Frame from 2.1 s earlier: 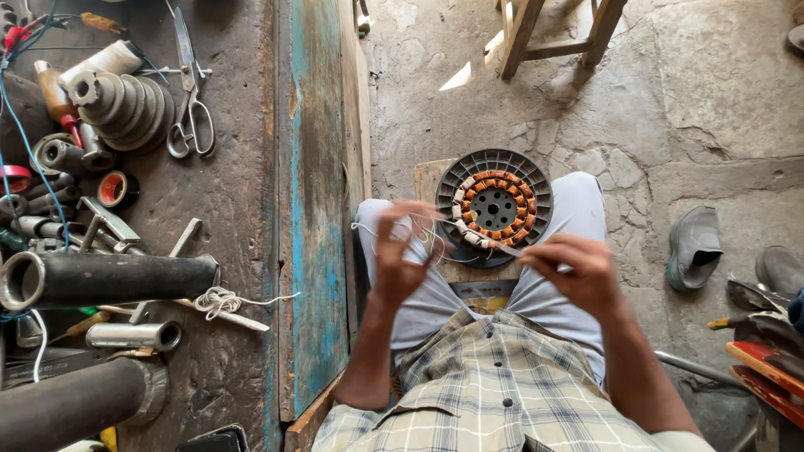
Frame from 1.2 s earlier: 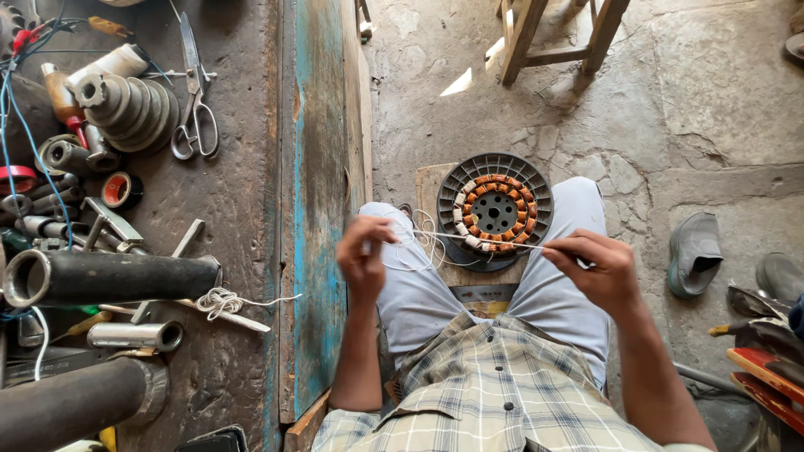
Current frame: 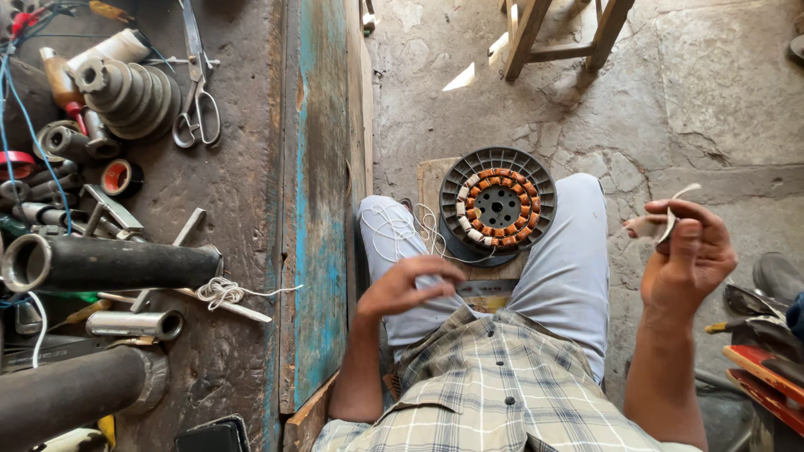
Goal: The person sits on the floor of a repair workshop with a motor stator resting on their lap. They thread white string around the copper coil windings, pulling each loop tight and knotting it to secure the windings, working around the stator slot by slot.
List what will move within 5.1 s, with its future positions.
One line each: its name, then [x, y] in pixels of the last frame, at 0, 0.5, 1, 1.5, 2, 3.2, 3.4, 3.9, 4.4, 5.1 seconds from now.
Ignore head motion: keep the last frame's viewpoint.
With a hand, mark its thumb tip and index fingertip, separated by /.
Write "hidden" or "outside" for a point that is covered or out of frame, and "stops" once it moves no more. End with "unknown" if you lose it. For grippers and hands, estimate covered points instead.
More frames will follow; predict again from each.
white lacing string: [408, 230] [427, 231] [477, 257] [489, 262] [484, 262] [419, 234] [417, 232] [418, 231] [503, 255] [517, 249]
left hand: [451, 291]/[460, 282] [487, 271]/[490, 259] [474, 264]/[466, 260] [487, 266]/[479, 264] [477, 265]/[473, 262] [493, 262]/[486, 264] [485, 259]/[478, 264] [496, 266]/[494, 255] [496, 283]/[496, 273] [458, 255]/[490, 253]
right hand: [682, 220]/[670, 213] [502, 284]/[494, 273] [568, 235]/[579, 226] [518, 262]/[525, 254] [531, 274]/[537, 265] [528, 248]/[538, 252] [528, 242]/[536, 244] [511, 240]/[510, 230] [496, 284]/[511, 278] [707, 227]/[678, 245]

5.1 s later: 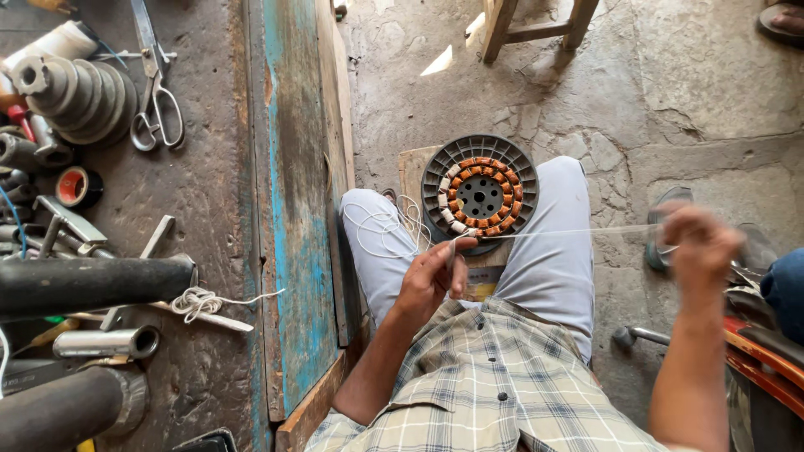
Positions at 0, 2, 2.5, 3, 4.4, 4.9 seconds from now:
white lacing string: [502, 236] [561, 220] [586, 213] [529, 224] [485, 238] [509, 215]
left hand: [444, 246]/[475, 242] [469, 264]/[478, 261] [466, 266]/[474, 264] [466, 270]/[474, 269] [471, 249]/[481, 241] [480, 245]/[482, 231]
right hand: [685, 204]/[658, 223] [669, 169]/[698, 154] [710, 173]/[713, 173] [620, 204]/[606, 205] [482, 257]/[478, 247] [486, 257]/[491, 252]

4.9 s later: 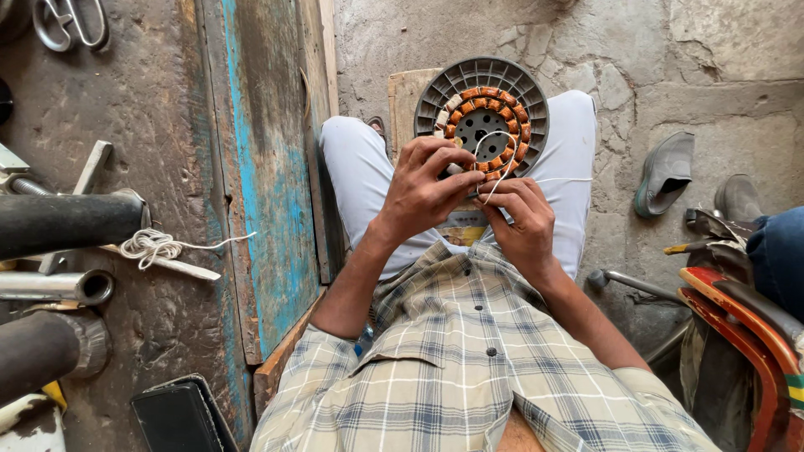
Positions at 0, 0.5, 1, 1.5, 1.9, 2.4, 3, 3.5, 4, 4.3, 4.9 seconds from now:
white lacing string: [509, 157] [509, 160] [511, 161] [511, 160] [510, 162] [502, 150] [510, 143] [521, 143] [612, 178] [591, 182] [533, 191]
left hand: [475, 188]/[479, 173] [473, 183]/[472, 173] [477, 181]/[477, 175] [480, 188]/[477, 177] [477, 187]/[475, 181] [479, 187]/[469, 176] [480, 191]/[479, 182] [496, 198]/[481, 179] [498, 204]/[483, 174] [492, 198]/[476, 175] [479, 184]/[485, 172]
right hand: [479, 201]/[485, 196] [482, 202]/[487, 198] [482, 201]/[490, 198] [480, 202]/[488, 201] [482, 206]/[486, 204] [480, 174]/[490, 174] [484, 165]/[495, 166] [549, 157]/[544, 151] [725, 170]/[727, 168] [502, 215]/[516, 183] [501, 208]/[482, 229]

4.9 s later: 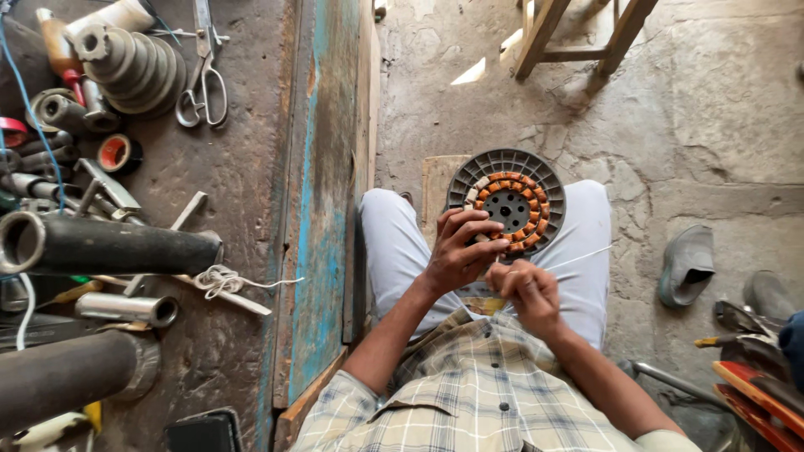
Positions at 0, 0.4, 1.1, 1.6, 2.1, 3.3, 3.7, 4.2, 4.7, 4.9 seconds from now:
white lacing string: [553, 265] [549, 265] [549, 259] [540, 261] [543, 266] [505, 275] [488, 262] [479, 233] [468, 260] [457, 232]
left hand: [502, 256]/[507, 245] [501, 253]/[503, 243] [496, 255]/[497, 249] [507, 259]/[503, 248] [500, 259]/[502, 248] [468, 280]/[461, 289] [457, 258]/[452, 240] [370, 218]/[374, 218] [423, 254]/[440, 262] [359, 218]/[356, 211]
right hand: [523, 278]/[505, 298] [509, 285]/[499, 305] [507, 284]/[495, 306] [525, 287]/[506, 304] [501, 295]/[491, 306] [584, 271]/[590, 265] [541, 266]/[547, 263] [585, 246]/[591, 243] [524, 274]/[529, 264] [550, 255]/[558, 251]

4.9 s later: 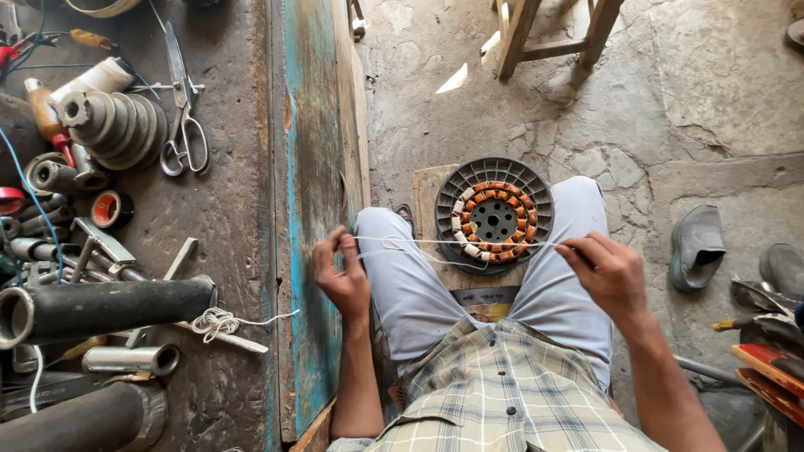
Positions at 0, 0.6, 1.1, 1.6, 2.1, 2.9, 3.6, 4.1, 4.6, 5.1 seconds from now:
white lacing string: [452, 242] [440, 250] [445, 251] [446, 265] [404, 240] [435, 248] [434, 255] [477, 295] [489, 287] [512, 316]
left hand: [354, 240]/[350, 233] [351, 237]/[348, 235] [381, 242]/[384, 244] [409, 263]/[422, 266] [461, 277]/[465, 277] [349, 247]/[363, 249] [452, 280]/[460, 278] [454, 311]/[466, 318] [464, 299]/[474, 315] [496, 333]/[497, 346]
right hand: [548, 256]/[555, 251] [549, 271]/[556, 264] [556, 269]/[563, 263] [530, 289]/[533, 281] [502, 288]/[505, 279] [542, 262]/[544, 252] [524, 279]/[525, 268] [545, 263]/[543, 256] [630, 240]/[614, 239] [666, 237]/[650, 247]

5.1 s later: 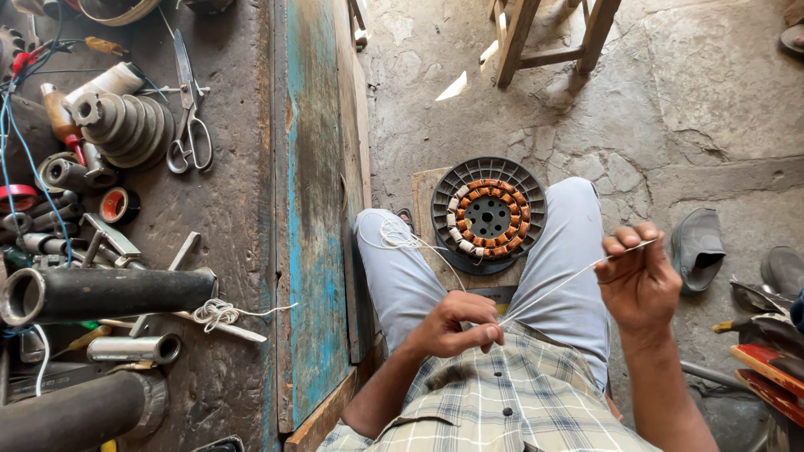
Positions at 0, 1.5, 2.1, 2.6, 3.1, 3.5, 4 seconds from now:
white lacing string: [509, 314] [417, 243] [419, 244] [417, 242] [413, 241] stops
left hand: [492, 330]/[493, 343] [499, 277]/[498, 268] [486, 282]/[485, 275] [488, 295]/[484, 289] [481, 271]/[467, 263] [483, 276]/[477, 267] [475, 265]/[470, 261]
right hand: [660, 236]/[644, 245] [570, 260]/[572, 247] [523, 290]/[516, 271] [528, 288]/[532, 278] [534, 251]/[544, 248] [528, 249]/[538, 248] [508, 242]/[508, 232]

